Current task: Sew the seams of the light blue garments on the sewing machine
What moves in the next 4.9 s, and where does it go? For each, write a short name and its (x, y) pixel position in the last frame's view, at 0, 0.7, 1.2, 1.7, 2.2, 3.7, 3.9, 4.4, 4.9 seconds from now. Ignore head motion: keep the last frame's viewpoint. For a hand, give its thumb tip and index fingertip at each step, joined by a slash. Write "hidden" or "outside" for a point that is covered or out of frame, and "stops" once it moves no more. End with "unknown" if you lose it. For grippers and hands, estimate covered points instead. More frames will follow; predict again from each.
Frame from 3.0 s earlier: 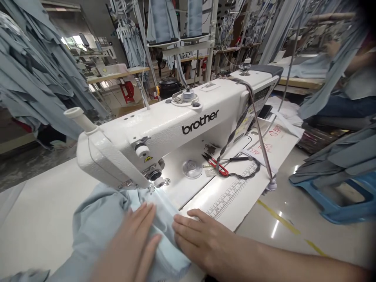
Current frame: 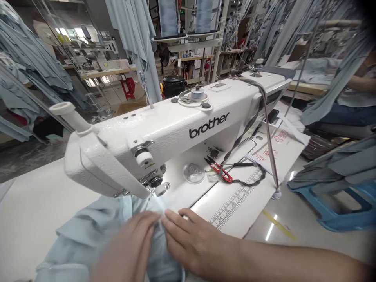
light blue garment: (100, 235) (97, 237) (99, 234) (92, 235) (84, 242) (88, 231) (88, 232) (89, 231) (92, 228)
left hand: (156, 241)/(157, 220) (151, 231)/(150, 207) (142, 218)/(142, 199) (140, 212)/(140, 196) (137, 213)/(140, 196) (148, 206)/(139, 209) (148, 204)/(137, 212) stops
right hand: (176, 247)/(167, 235) (175, 233)/(167, 228) (167, 220)/(162, 218) (164, 211)/(158, 213) (163, 214)/(152, 212) (164, 222)/(152, 210) stops

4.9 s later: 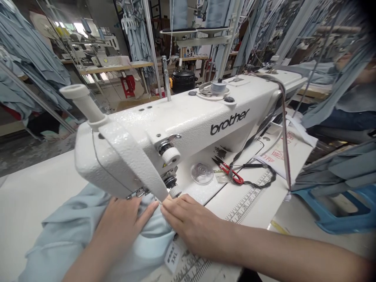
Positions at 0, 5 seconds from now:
left hand: (154, 205)/(140, 210) (119, 210)/(121, 200)
right hand: (174, 225)/(160, 210) (142, 259)/(150, 257)

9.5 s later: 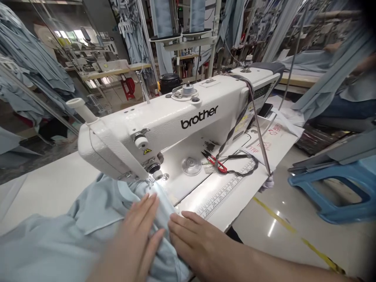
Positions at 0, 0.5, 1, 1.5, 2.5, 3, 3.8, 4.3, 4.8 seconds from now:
light blue garment: (97, 231) (99, 222) (93, 211) (103, 226) (96, 218) (105, 220) (103, 221) (105, 221) (101, 215)
left hand: (158, 237)/(159, 206) (160, 230)/(158, 202) (136, 207)/(137, 188) (163, 242)/(167, 214) (154, 223)/(156, 198) unknown
right hand: (181, 254)/(169, 234) (185, 234)/(176, 225) (168, 211)/(167, 214) (177, 242)/(175, 238) (176, 220)/(170, 216) (171, 220)/(174, 223) (181, 238)/(176, 232) (187, 234)/(183, 229) (176, 221)/(175, 220)

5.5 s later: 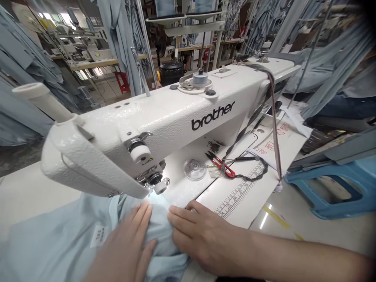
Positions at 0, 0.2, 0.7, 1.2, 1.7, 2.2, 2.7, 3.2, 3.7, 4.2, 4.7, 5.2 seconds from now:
light blue garment: (85, 239) (84, 235) (77, 229) (94, 253) (86, 247) (76, 233) (100, 256) (102, 250) (82, 235) (79, 240) (74, 238) (63, 240)
left hand: (155, 243)/(152, 208) (148, 235)/(149, 204) (128, 242)/(136, 233) (166, 256)/(167, 217) (156, 249)/(154, 215) (138, 228)/(142, 207) (163, 248)/(166, 220) (158, 262)/(164, 229) (138, 227)/(144, 204) (149, 229)/(149, 203) (138, 218)/(140, 196) (139, 217)/(142, 201)
right hand: (182, 238)/(179, 237) (176, 230)/(174, 230) (167, 215)/(167, 221) (189, 275)/(181, 260) (188, 255)/(176, 242) (168, 217)/(168, 221) (182, 272)/(173, 256) (195, 269)/(181, 249) (171, 226)/(168, 223) (174, 224)/(168, 224) (165, 210)/(159, 211) (161, 206)/(154, 206)

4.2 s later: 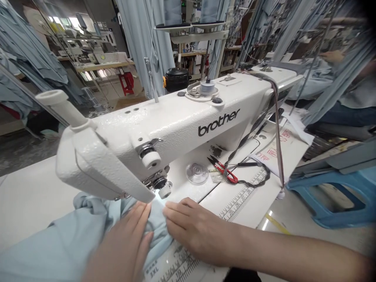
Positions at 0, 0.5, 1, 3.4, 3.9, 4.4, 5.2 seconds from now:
light blue garment: (82, 243) (77, 240) (67, 243) hidden hidden hidden hidden
light blue garment: hidden hidden hidden hidden hidden outside (69, 265)
left hand: (151, 234)/(151, 207) (140, 221)/(142, 199) (142, 220)/(144, 204) unknown
right hand: (177, 229)/(171, 229) (168, 214)/(161, 215) (163, 210)/(157, 209) unknown

